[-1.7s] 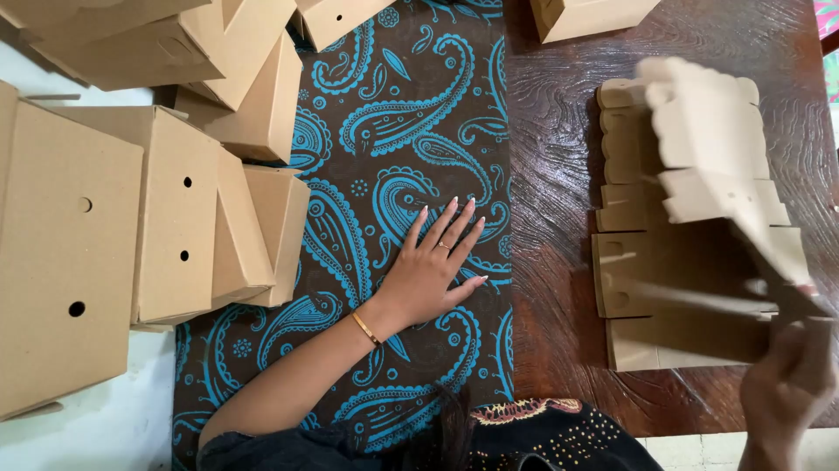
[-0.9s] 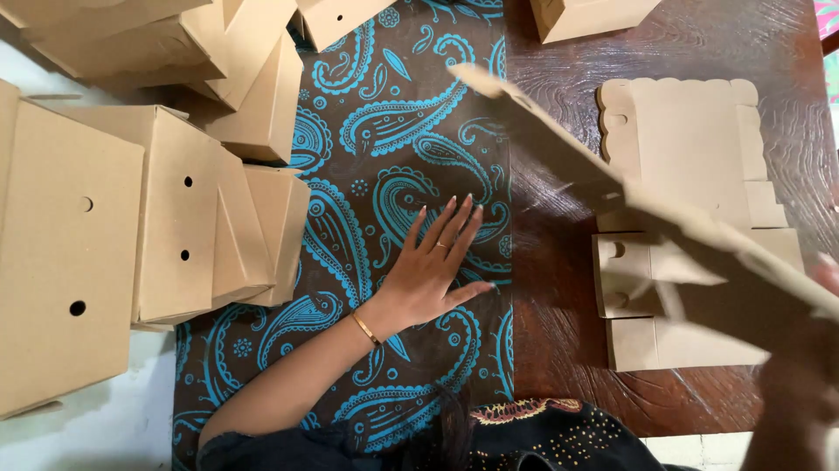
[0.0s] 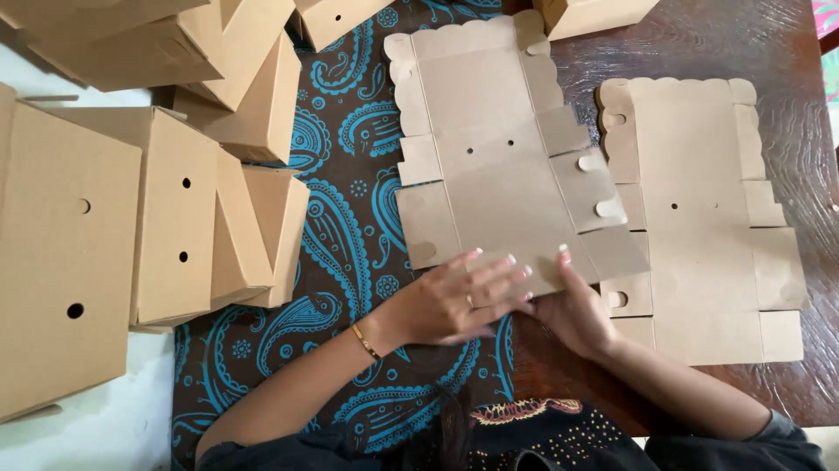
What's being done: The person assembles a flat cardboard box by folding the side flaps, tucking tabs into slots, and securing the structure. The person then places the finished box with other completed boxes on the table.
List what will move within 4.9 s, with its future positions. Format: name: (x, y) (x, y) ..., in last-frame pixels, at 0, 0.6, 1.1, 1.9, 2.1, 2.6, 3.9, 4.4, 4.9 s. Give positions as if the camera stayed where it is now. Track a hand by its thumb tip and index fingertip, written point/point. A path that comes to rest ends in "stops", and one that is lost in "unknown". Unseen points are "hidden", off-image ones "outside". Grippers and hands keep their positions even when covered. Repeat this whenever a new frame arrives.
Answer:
flat scalloped cardboard box blank: (505, 164) (482, 137) (487, 143) (483, 141) (483, 141) (486, 149) (482, 154) stops
left hand: (496, 332)/(522, 297) (453, 242)/(439, 223) (480, 276)/(442, 197) (465, 273)/(488, 236) (464, 274)/(490, 245) (471, 296)/(490, 262) (443, 228)/(419, 198) (467, 268)/(468, 214) (465, 256)/(465, 218)
right hand: (571, 249)/(520, 251) (579, 238)/(585, 205) (549, 256)/(556, 211) (523, 279)/(519, 239) (534, 269)/(525, 248) (537, 270)/(536, 237) (577, 235)/(616, 207) (539, 267)/(533, 222) (542, 268)/(540, 225)

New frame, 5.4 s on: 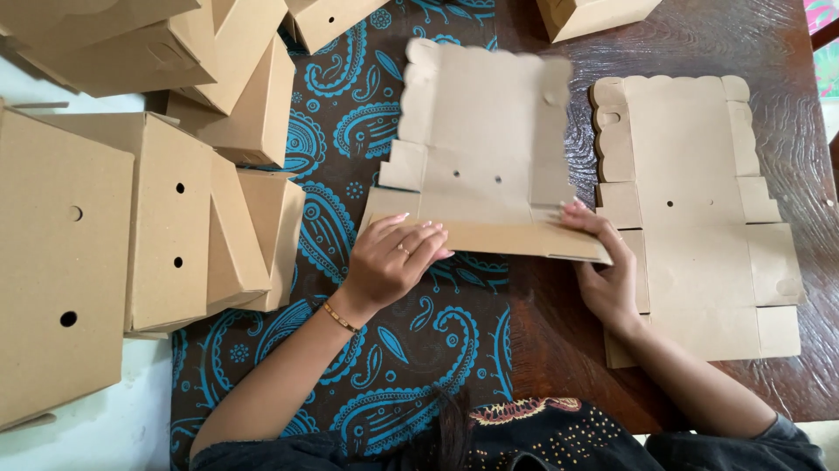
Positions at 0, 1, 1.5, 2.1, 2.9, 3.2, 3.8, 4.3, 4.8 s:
flat scalloped cardboard box blank: (480, 165) (479, 177) (477, 176) (469, 179) (473, 185) (473, 205) (490, 212) (477, 186) (472, 204)
left hand: (451, 247)/(444, 233) (423, 215)/(388, 166) (421, 213)/(367, 147) (451, 246)/(437, 185) (449, 256)/(439, 215) (443, 267)/(415, 251) (423, 247)/(390, 185) (392, 202)/(361, 181) (397, 202)/(362, 176)
right hand: (563, 239)/(562, 220) (560, 242)/(581, 192) (541, 250)/(592, 188) (524, 264)/(530, 214) (557, 249)/(578, 195) (546, 248)/(556, 221) (591, 230)/(589, 230) (577, 242)/(601, 198) (555, 242)/(594, 188)

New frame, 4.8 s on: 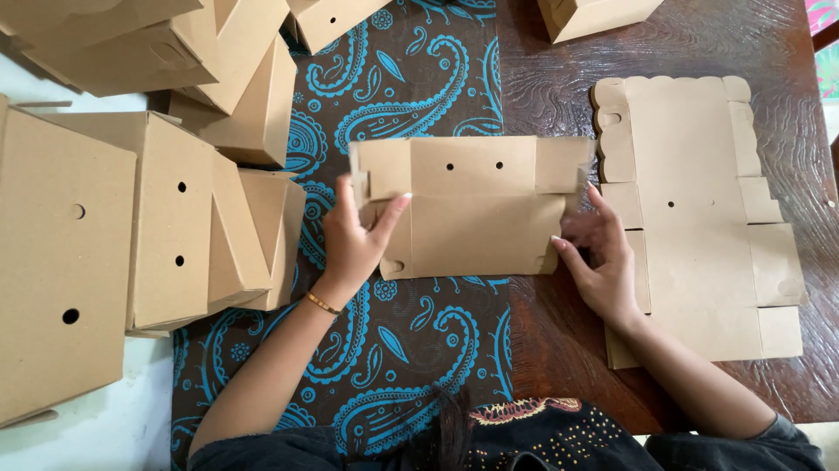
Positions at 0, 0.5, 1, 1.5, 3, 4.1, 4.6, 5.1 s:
flat scalloped cardboard box blank: (473, 204) (469, 209) (465, 212) (465, 245) (464, 150) stops
left hand: (399, 201)/(363, 176) (450, 282)/(454, 208) (412, 283)/(451, 218) (403, 231)/(401, 227) (443, 255)/(459, 252) (451, 305)/(453, 256) (443, 260)/(451, 257) (444, 247)/(454, 245)
right hand: (556, 242)/(595, 188) (518, 275)/(523, 222) (552, 257)/(533, 229) (549, 247)/(584, 195) (560, 249)/(557, 233) (526, 289)/(509, 252) (540, 272)/(519, 256) (555, 259)/(534, 245)

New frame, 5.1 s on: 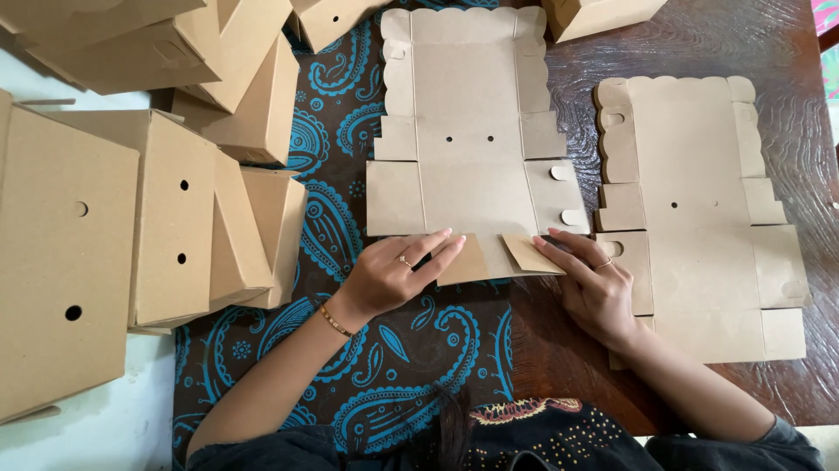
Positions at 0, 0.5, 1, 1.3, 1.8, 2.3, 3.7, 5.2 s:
flat scalloped cardboard box blank: (471, 152) (477, 156) (471, 169) stops
left hand: (447, 248)/(457, 245) (450, 249)/(457, 249) (458, 279)/(455, 275) (462, 273)/(467, 270) (433, 277)/(493, 254) (435, 277)/(477, 265) (464, 290)/(477, 240) (473, 290)/(472, 249)
right hand: (557, 259)/(537, 246) (554, 262)/(537, 250) (559, 280)/(533, 260) (549, 276)/(524, 252) (527, 284)/(505, 265) (527, 282)/(507, 266) (530, 276)/(516, 243) (525, 275)/(519, 262)

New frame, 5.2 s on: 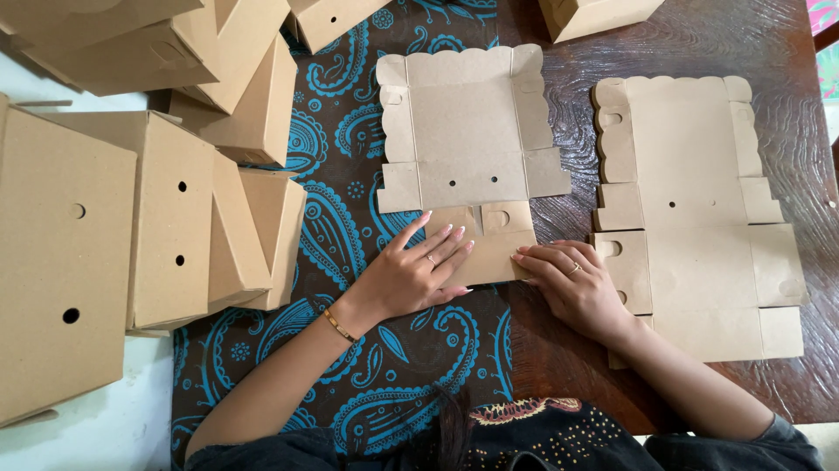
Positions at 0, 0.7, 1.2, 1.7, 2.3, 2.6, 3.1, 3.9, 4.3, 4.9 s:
flat scalloped cardboard box blank: (472, 173) (474, 175) (478, 176) (472, 188) (480, 199) (485, 207) stops
left hand: (472, 291)/(471, 250) (450, 255)/(459, 246) (459, 258)/(447, 227) (458, 259)/(475, 234) (454, 274)/(474, 256) (460, 280)/(478, 262) (455, 282)/(470, 263) (458, 272)/(465, 260) (461, 261)/(474, 226) (456, 265)/(478, 236)
right hand: (524, 275)/(518, 262) (539, 274)/(530, 260) (560, 264)/(550, 252) (541, 284)/(532, 270) (530, 277)/(521, 257) (536, 294)/(520, 281) (535, 288)/(520, 254) (543, 261)/(530, 257) (541, 256)/(525, 243) (542, 259)/(523, 250)

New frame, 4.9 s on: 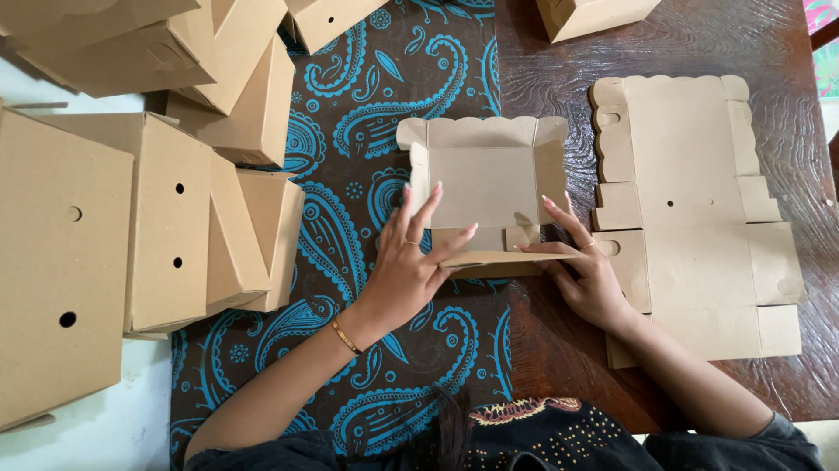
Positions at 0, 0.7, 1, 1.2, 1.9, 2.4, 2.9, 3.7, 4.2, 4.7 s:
flat scalloped cardboard box blank: (486, 203) (480, 200) (480, 203) (480, 204) (482, 205) (482, 205) (481, 203) (479, 188) stops
left hand: (456, 264)/(477, 234) (464, 278)/(468, 265) (466, 279)/(462, 268) (464, 274)/(455, 255) (458, 266)/(453, 203) (471, 305)/(449, 208) (475, 290)/(446, 205) (462, 232)/(396, 121) (463, 230)/(425, 136) (463, 230)/(426, 143)
right hand: (541, 258)/(522, 249) (542, 266)/(534, 241) (540, 265)/(527, 238) (540, 261)/(533, 245) (523, 268)/(523, 220) (521, 282)/(521, 221) (513, 271)/(519, 218) (484, 205)/(522, 110) (485, 207)/(514, 122) (495, 202)/(513, 126)

